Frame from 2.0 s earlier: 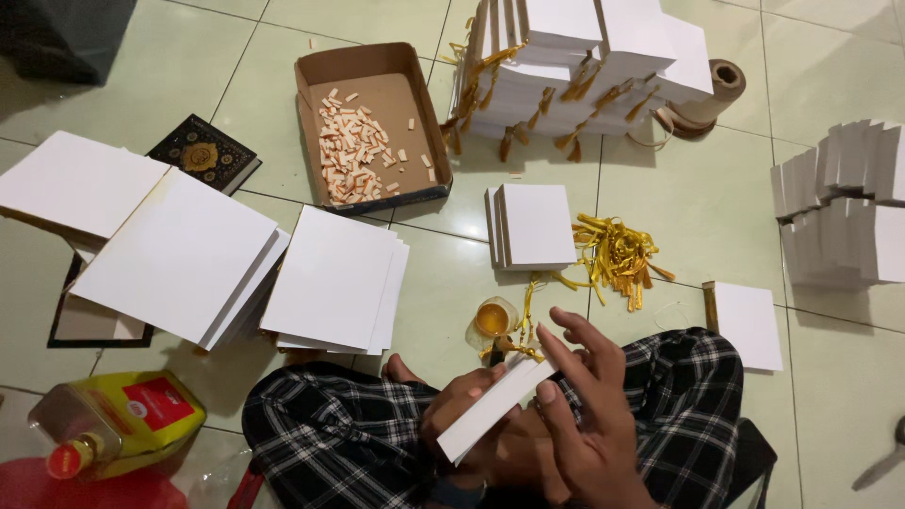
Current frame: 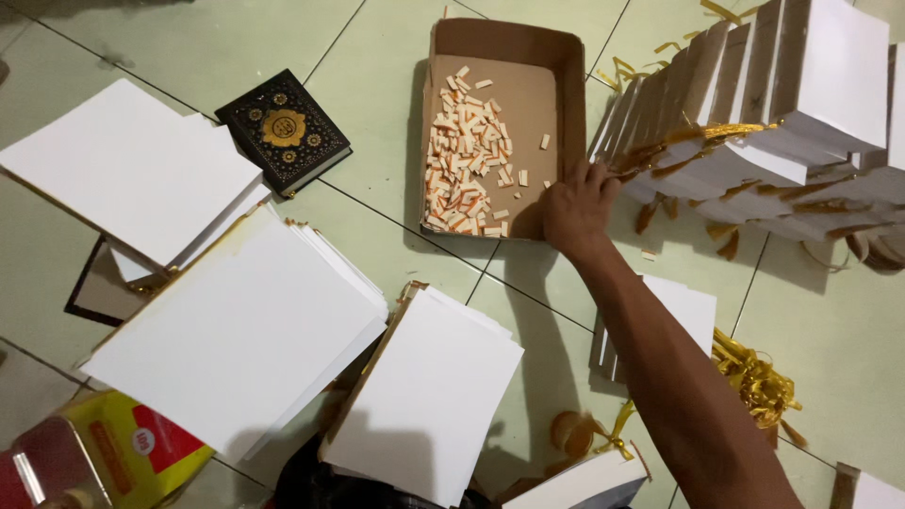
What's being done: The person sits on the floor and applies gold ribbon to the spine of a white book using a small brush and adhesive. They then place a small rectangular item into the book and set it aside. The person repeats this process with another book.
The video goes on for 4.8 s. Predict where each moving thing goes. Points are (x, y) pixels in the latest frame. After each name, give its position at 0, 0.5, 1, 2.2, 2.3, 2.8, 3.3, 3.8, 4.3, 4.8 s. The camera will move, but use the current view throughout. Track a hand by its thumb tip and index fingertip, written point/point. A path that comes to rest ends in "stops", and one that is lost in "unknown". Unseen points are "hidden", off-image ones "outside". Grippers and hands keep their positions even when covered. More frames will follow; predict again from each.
white book block with glued spine: hidden hidden (576, 482) outside outside outside outside outside outside outside
right hand: (556, 212)/(565, 211) (556, 213)/(565, 212) (557, 208)/(564, 210) outside outside outside outside outside outside outside

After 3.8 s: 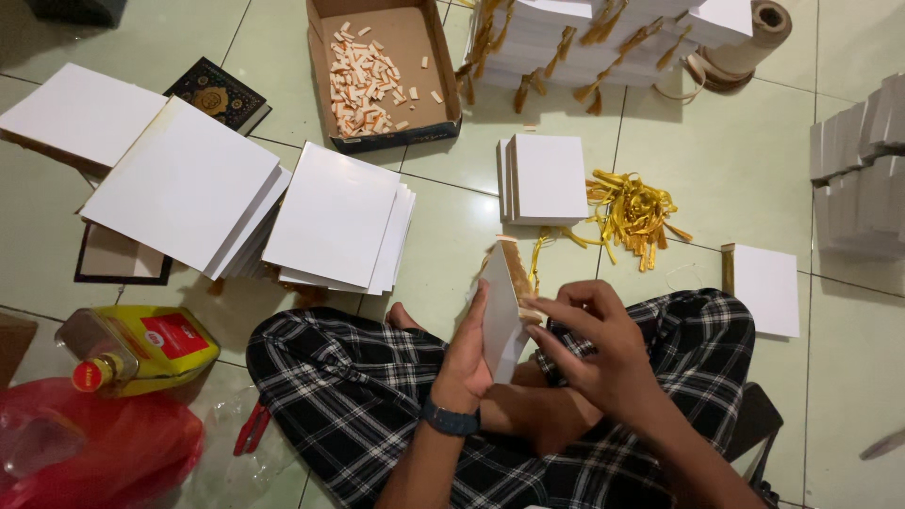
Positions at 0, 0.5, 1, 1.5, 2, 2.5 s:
small cream and orange headband strip: (529, 314) (520, 299) (513, 294) (507, 290) (496, 289) (498, 289)
left hand: (482, 288)/(507, 277) (487, 295)/(520, 305) (486, 295)/(520, 301) (478, 291)/(512, 298) stops
right hand: (535, 338)/(532, 305) (528, 323)/(525, 294) (520, 318)/(512, 291) (517, 315)/(505, 288) (508, 314)/(495, 288) (511, 316)/(497, 289)

